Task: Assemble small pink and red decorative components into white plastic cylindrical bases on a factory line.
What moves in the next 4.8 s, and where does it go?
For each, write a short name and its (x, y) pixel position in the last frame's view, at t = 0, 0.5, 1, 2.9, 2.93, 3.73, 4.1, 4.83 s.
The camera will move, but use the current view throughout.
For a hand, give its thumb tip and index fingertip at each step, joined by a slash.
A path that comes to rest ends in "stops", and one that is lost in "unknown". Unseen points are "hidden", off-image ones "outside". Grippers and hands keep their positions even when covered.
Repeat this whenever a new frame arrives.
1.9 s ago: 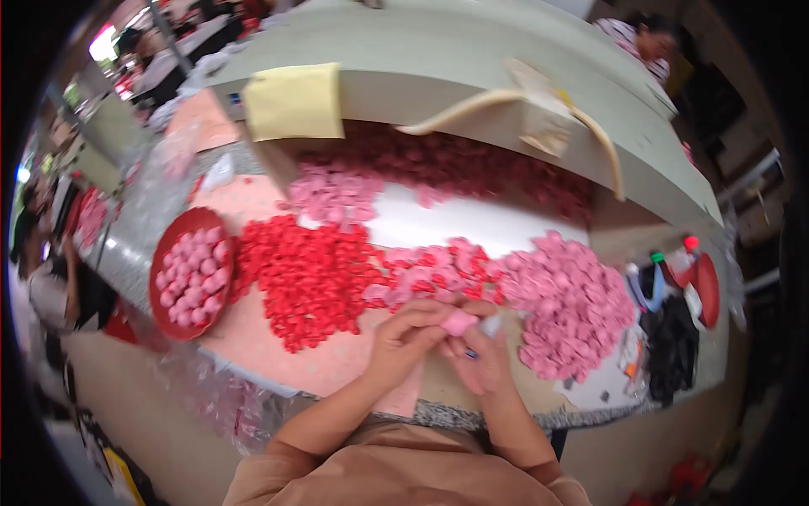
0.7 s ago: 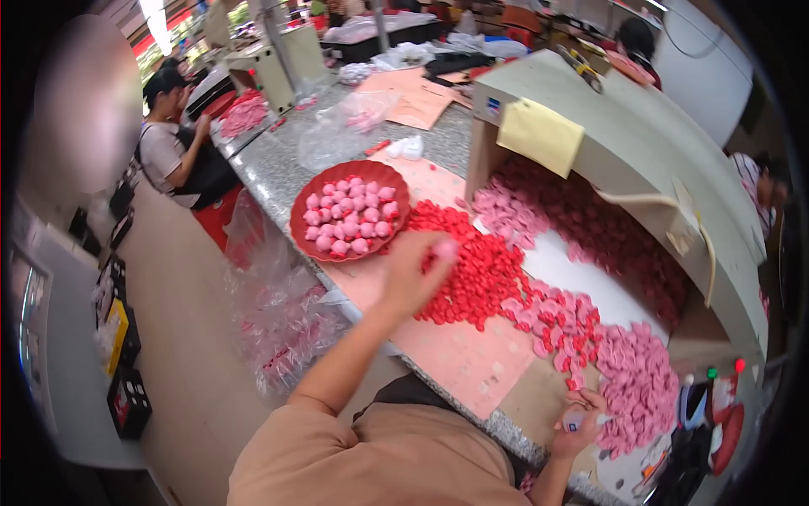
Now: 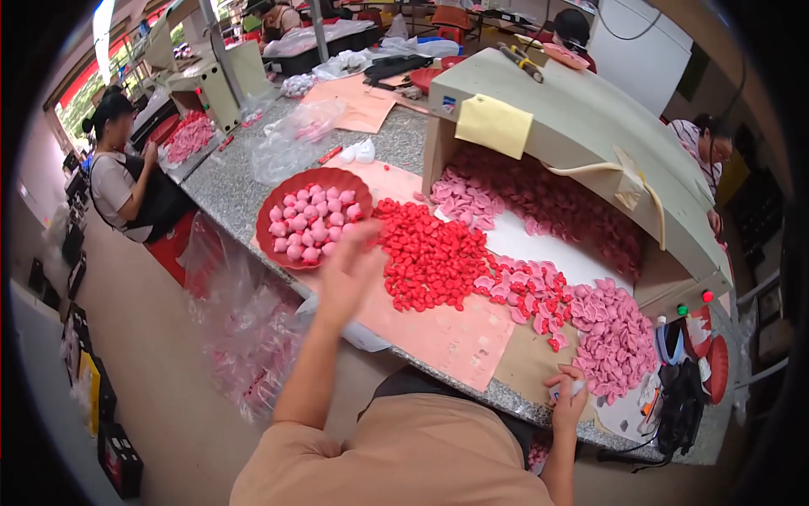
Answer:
small translucent glue bottle: (570, 388) (575, 390) (569, 393) (582, 293) (580, 293) (563, 314) (559, 314) (556, 315)
left hand: (373, 276)/(376, 237) outside (473, 395)/(499, 378) (500, 305)/(510, 300) (501, 307)/(511, 301) (496, 299)/(512, 303) stops
right hand: (565, 377)/(561, 369) (582, 375)/(575, 371) (570, 379)/(566, 375) (578, 297)/(572, 292) (586, 295)/(574, 292) (554, 312)/(562, 309) (548, 313)/(557, 312) (545, 314)/(556, 308)

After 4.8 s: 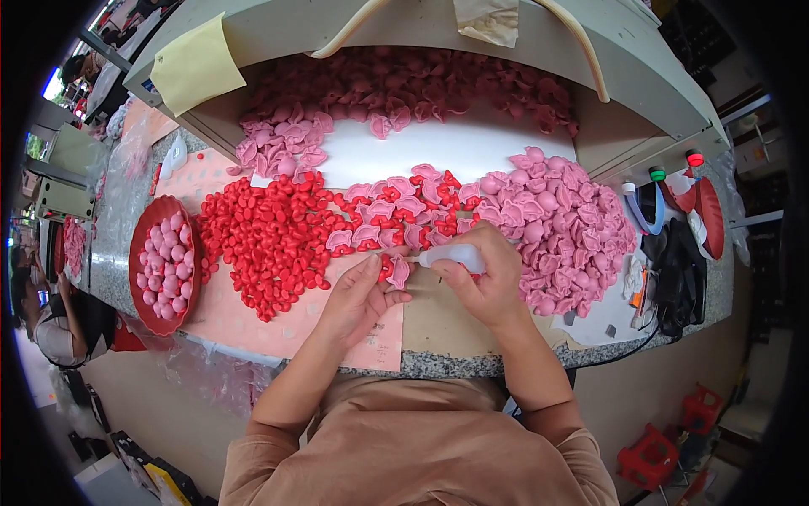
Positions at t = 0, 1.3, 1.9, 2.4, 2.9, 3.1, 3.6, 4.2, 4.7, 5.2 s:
pink half shell with red feet: (394, 271) (395, 270) (395, 261) (394, 257) stops
left hand: (373, 257)/(404, 249) (373, 258)/(402, 248) (371, 259)/(394, 241) (375, 264)/(385, 237) stops

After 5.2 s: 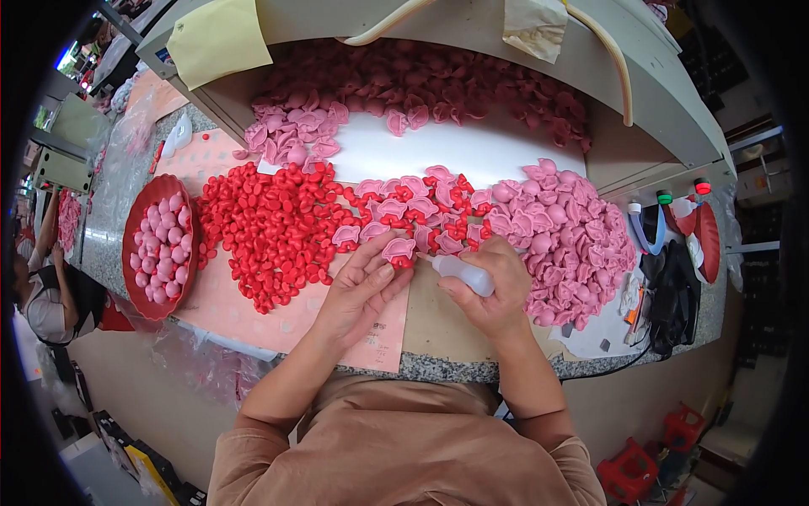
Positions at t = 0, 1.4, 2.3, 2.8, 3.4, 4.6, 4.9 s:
small translucent glue bottle: (464, 273) (457, 282) (569, 268) (538, 324) (521, 327) (456, 326) (450, 323)
pink half shell with red feet: (398, 252) (399, 250) (397, 257) (398, 277) (405, 286) (407, 296) (407, 297)
plain pink half shell: hidden hidden hidden hidden (493, 306) (421, 304) (417, 298)
left hand: (387, 268)/(388, 232) (388, 266)/(392, 232) (377, 264)/(388, 239) (376, 277)/(395, 254) (382, 284)/(405, 261) (389, 286)/(410, 282) (393, 289)/(412, 284)
right hand: (437, 280)/(467, 258) (430, 295)/(460, 264) (566, 275)/(566, 263) (532, 320)/(540, 305) (502, 319)/(508, 313) (421, 322)/(427, 293) (416, 317)/(422, 288)

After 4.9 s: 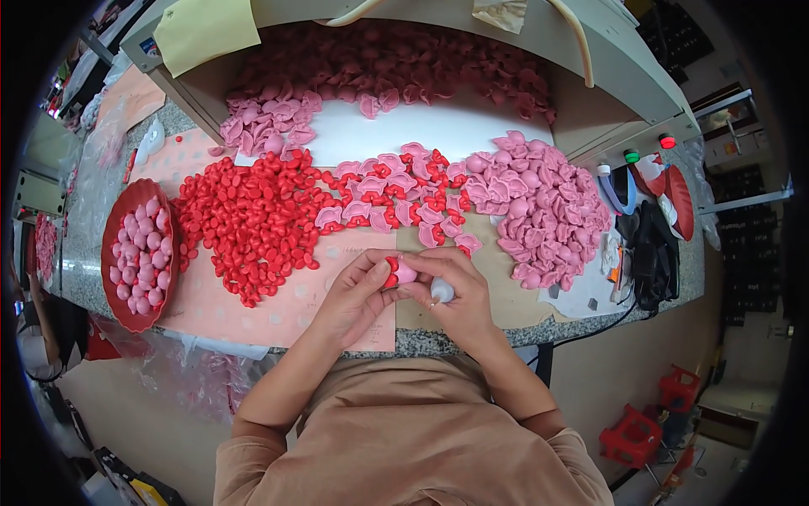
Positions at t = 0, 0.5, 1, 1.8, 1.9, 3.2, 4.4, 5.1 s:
small translucent glue bottle: (441, 291) (451, 280) (450, 282) (453, 277) (453, 276) (442, 279) hidden (454, 263)
pink half shell with red feet: (396, 271) (404, 274) (410, 278) (416, 287) (416, 287) (405, 266) (396, 256) (417, 254)
plain pink half shell: (406, 271) (413, 272) (418, 276) (424, 281) (423, 281) (412, 266) (401, 255) (421, 251)
left hand: (381, 264)/(399, 258) (389, 273)/(401, 259) (396, 279)/(403, 274) (401, 285)/(396, 280) (401, 285)/(395, 280) (407, 275)/(408, 262) (381, 269)/(381, 247) (395, 257)/(408, 241)
right hand: (407, 290)/(410, 259) (418, 287)/(419, 255) (418, 291)/(415, 265) (428, 289)/(412, 276) (428, 290)/(411, 276) (408, 282)/(416, 252) unknown

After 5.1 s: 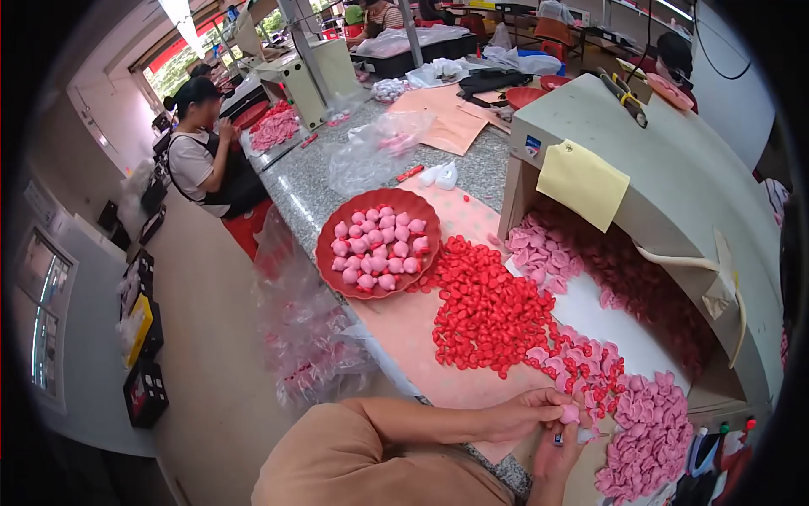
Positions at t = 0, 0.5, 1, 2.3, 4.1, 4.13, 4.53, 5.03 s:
left hand: (557, 406)/(571, 403) (557, 399)/(570, 396) (556, 413)/(567, 389) (555, 397)/(563, 390) (552, 400)/(556, 396) stops
right hand: (574, 428)/(580, 407) (571, 419)/(581, 403) (563, 418)/(573, 399) (571, 415)/(570, 398) (560, 413)/(565, 395) stops

